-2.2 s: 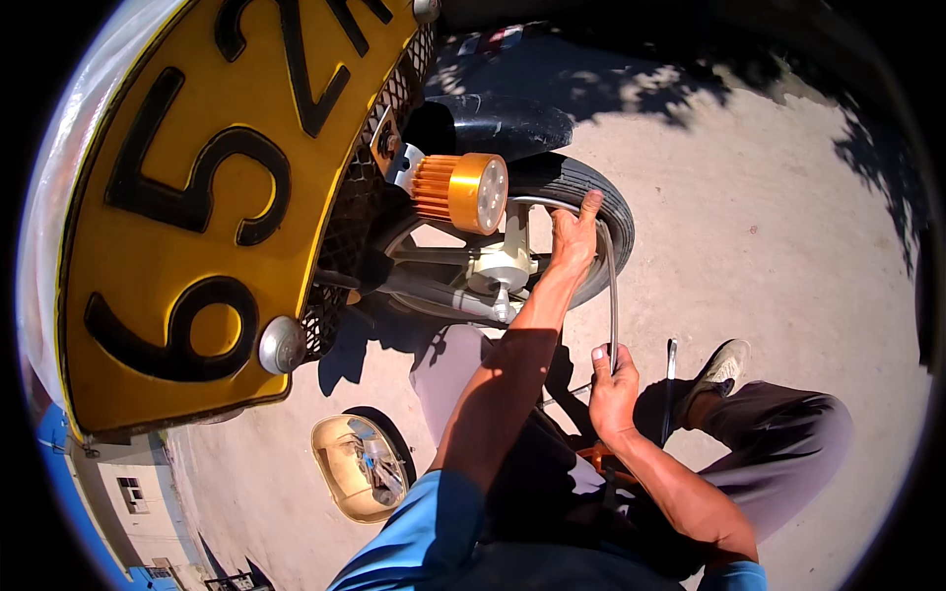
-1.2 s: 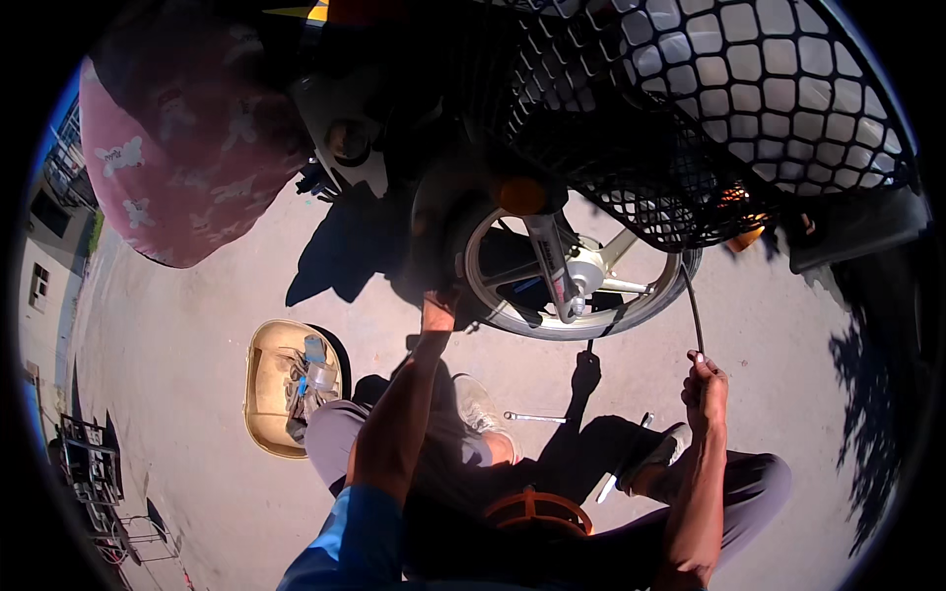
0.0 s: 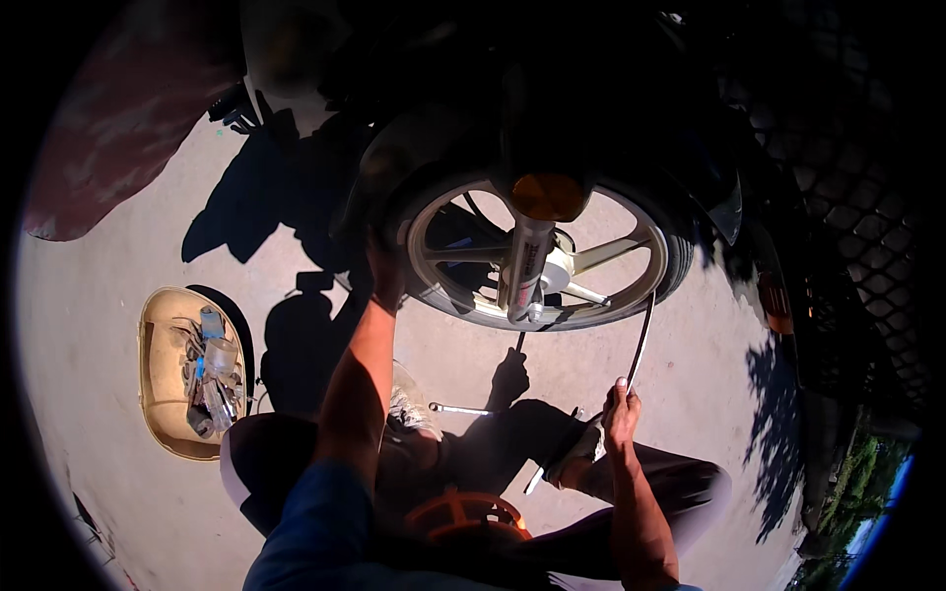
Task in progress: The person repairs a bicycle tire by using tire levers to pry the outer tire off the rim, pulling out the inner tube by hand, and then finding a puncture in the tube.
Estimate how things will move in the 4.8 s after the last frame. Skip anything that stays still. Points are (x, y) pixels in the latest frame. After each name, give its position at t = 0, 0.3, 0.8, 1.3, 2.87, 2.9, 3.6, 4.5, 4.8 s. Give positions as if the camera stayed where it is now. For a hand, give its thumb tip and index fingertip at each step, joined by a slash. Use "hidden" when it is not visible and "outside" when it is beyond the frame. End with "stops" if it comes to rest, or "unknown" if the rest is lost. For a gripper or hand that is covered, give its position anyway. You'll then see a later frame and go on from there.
dark steel tire lever: (633, 372) (661, 362) (670, 351) (648, 380) (565, 346) (571, 344) hidden (603, 334) (612, 310)
front wheel with black tire: (544, 259) (540, 255) (524, 253) (538, 261) (588, 280) (588, 280) (515, 235) (549, 263) (545, 260)
left hand: (374, 227)/(384, 215) (379, 225)/(370, 213) (369, 243)/(380, 236) (464, 274)/(468, 269) (572, 326)/(558, 325) (563, 328)/(546, 336) (366, 244)/(367, 245) (388, 257)/(404, 240) (402, 259)/(389, 249)
right hand: (623, 378)/(615, 398) (658, 374)/(654, 382) (663, 356)/(674, 373) (654, 387)/(654, 410) (577, 358)/(567, 386) (583, 358)/(575, 387) (636, 343)/(632, 357) (601, 329)/(583, 330) (625, 302)/(595, 296)

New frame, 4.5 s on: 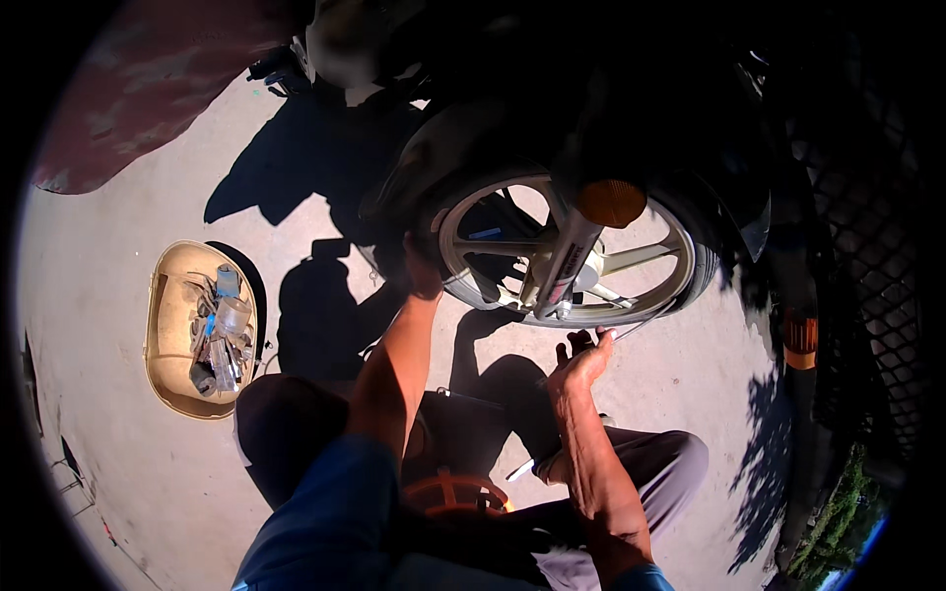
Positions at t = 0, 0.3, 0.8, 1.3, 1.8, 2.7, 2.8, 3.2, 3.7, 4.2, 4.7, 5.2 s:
dark steel tire lever: (613, 337) (629, 316) (613, 297) (629, 288) (629, 267) (637, 290) (646, 293) (630, 239) stops
front wheel with black tire: (569, 259) (565, 255) (572, 248) (572, 248) (572, 248) (572, 248) (576, 240) (557, 237) (625, 266) (548, 247) (551, 254) (577, 259)
left hand: (409, 234)/(426, 218) (423, 237)/(410, 225) (554, 330)/(550, 296) (562, 292)/(569, 288) (586, 243)/(570, 231) (578, 301)/(591, 278) (580, 319)/(600, 292) (513, 339)/(480, 333) (443, 269)/(423, 247) (353, 201)/(361, 209) (367, 202)/(376, 209) (493, 371)/(479, 363)
right hand: (614, 332)/(596, 330) (642, 310)/(613, 299) (630, 265)/(582, 256) (609, 275)/(590, 276) (606, 243)/(592, 254) (630, 316)/(606, 310) (625, 302)/(599, 289) (614, 301)/(595, 283) (682, 269)/(645, 276) (599, 312)/(583, 297) (596, 320)/(586, 305) (626, 312)/(600, 309)

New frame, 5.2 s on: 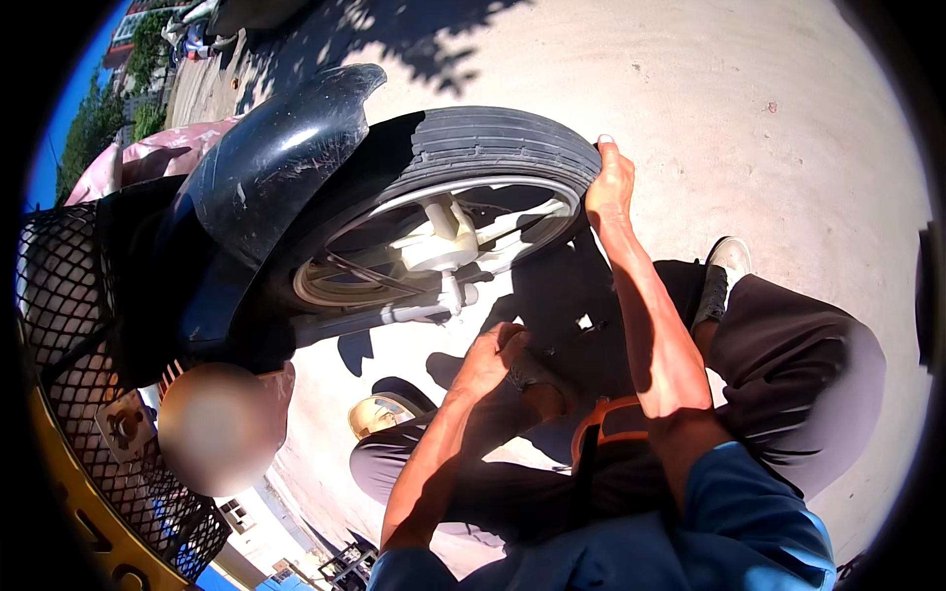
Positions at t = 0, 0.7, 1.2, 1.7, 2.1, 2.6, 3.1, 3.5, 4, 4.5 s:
shiny curved tire lever: hidden hidden (684, 348) (677, 301) (688, 316) (611, 319) (453, 211) (378, 121) (362, 101) (532, 261)
front wheel with black tire: (436, 233) (427, 235) (447, 232) (428, 234) (419, 232) (406, 236) (423, 222) (434, 214) (426, 223) (432, 212)
left hand: (527, 338)/(524, 333) (383, 173)/(409, 168) (390, 159)/(411, 140) (366, 174)/(377, 146) (372, 183)/(409, 143) (379, 157)/(399, 161) (418, 150)/(397, 141) (422, 158)/(424, 168) (405, 163)/(390, 163) (405, 152)/(432, 188)
right hand: (604, 139)/(586, 163) (522, 157)/(542, 118) (664, 218)/(685, 210) (683, 284)/(682, 284) (680, 291)/(682, 284) (635, 244)/(635, 226) (542, 121)/(556, 105) (544, 99)/(551, 89) (514, 104)/(534, 98) (539, 183)/(539, 150)

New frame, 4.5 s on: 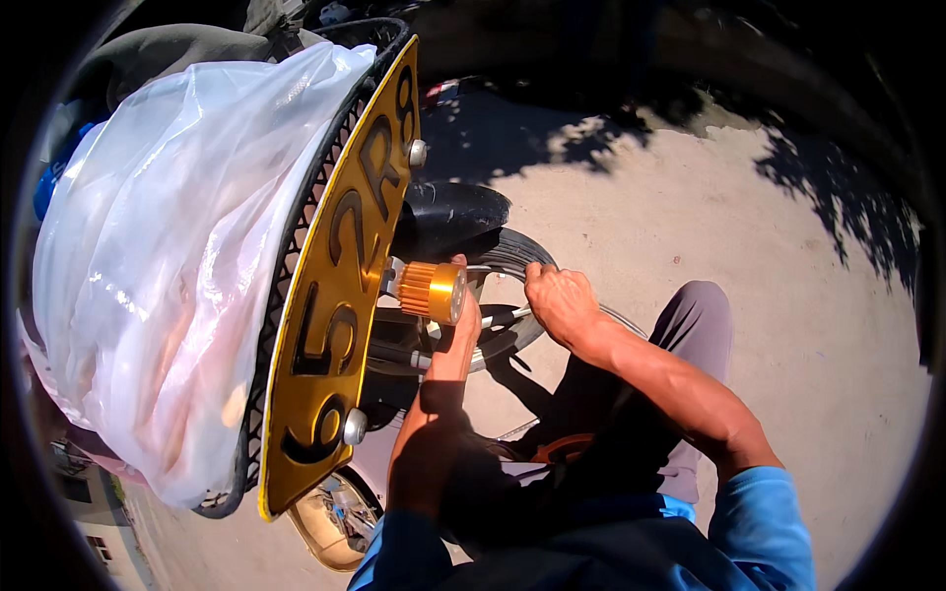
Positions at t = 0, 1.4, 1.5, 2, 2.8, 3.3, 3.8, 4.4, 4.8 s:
shiny curved tire lever: (569, 295) (496, 329) (513, 323) (606, 309) (603, 276) (587, 223) (586, 283) (525, 340) (536, 318)
front wheel with black tire: (458, 303) (451, 306) (451, 304) (455, 308) (444, 319) (440, 317) (448, 313) stops
left hand: (451, 259)/(453, 291) (462, 276)/(461, 265) (454, 271)/(460, 265) (478, 287)/(438, 286) (529, 272)/(516, 273) (526, 271)/(509, 267) (533, 272)/(516, 268) (503, 301)/(504, 294) (504, 294)/(506, 284)
right hand: (539, 291)/(541, 273) (490, 350)/(488, 338) (504, 338)/(507, 331) (600, 318)/(611, 317) (612, 295)/(614, 292) (597, 236)/(597, 236) (587, 313)/(593, 310) (516, 359)/(510, 370) (528, 329)/(533, 327)

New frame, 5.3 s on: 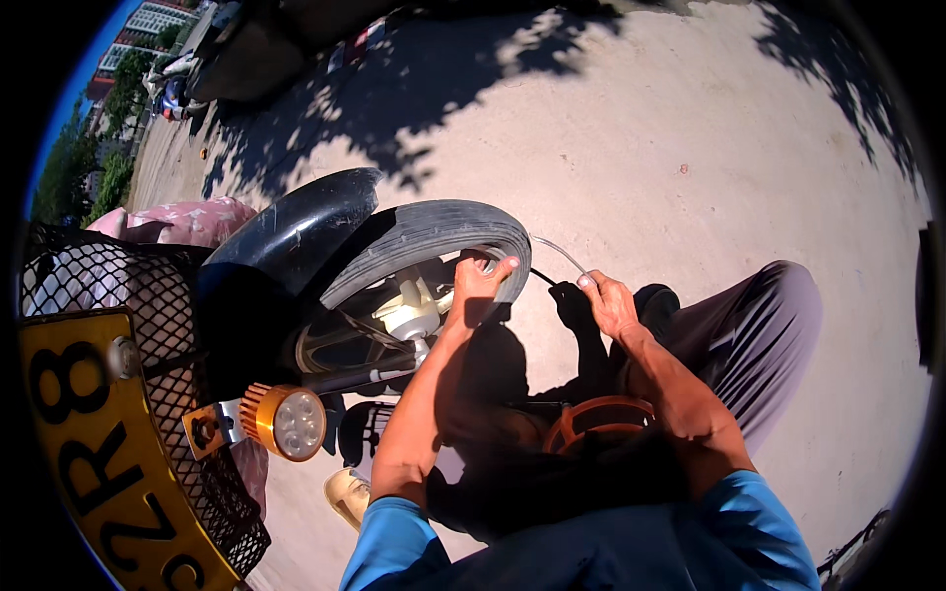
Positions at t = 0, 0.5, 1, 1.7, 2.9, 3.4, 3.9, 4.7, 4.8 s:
shiny curved tire lever: (585, 275) (579, 244) (570, 234) (510, 337) (563, 288) (539, 280) (525, 205) (585, 249) (582, 248)
front wheel with black tire: (411, 303) (402, 305) (401, 311) (409, 306) (402, 316) (417, 344) (399, 317) stops
left hand: (518, 261)/(500, 265) (516, 247)/(498, 253) (505, 243)/(479, 240) (504, 255)/(503, 272) (522, 267)/(499, 272) (524, 312)/(513, 299) (465, 271)/(443, 258) (476, 249)/(452, 252) (476, 248)/(452, 251)
right hand: (583, 278)/(590, 287) (569, 246)/(588, 250) (560, 237)/(572, 240) (510, 343)/(501, 349) (561, 287)/(551, 298) (535, 276)/(520, 283) (519, 212)/(504, 232) (593, 254)/(589, 251) (590, 255)/(586, 251)

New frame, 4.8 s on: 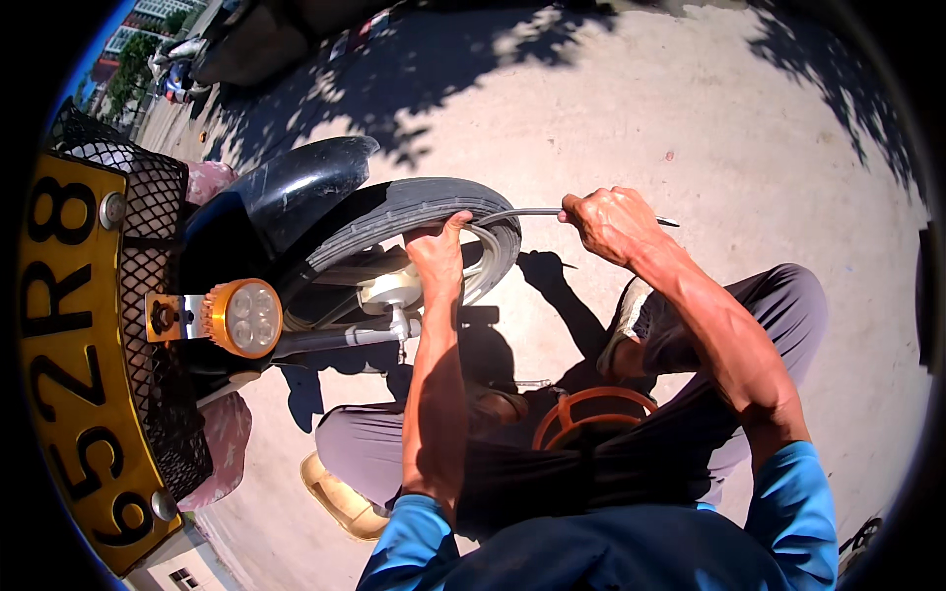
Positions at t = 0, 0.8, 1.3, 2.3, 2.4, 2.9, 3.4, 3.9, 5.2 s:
shiny curved tire lever: (573, 211) (494, 289) (564, 264) (586, 248) (584, 251) (567, 211) (494, 308) (584, 292) (547, 218)
left hand: (471, 206)/(447, 212) (482, 231)/(434, 228) (530, 253)/(503, 246) (489, 210)/(471, 203) (485, 206)/(466, 199) (472, 197)/(458, 206) (496, 225)/(486, 231) (519, 255)/(487, 246) (394, 195)/(375, 185)
right hand: (581, 217)/(577, 215) (492, 290)/(493, 289) (553, 254)/(541, 260) (585, 251)/(589, 257) (584, 252)/(592, 258) (551, 218)/(564, 222) (485, 312)/(478, 315) (572, 287)/(568, 298) (544, 220)/(555, 225)

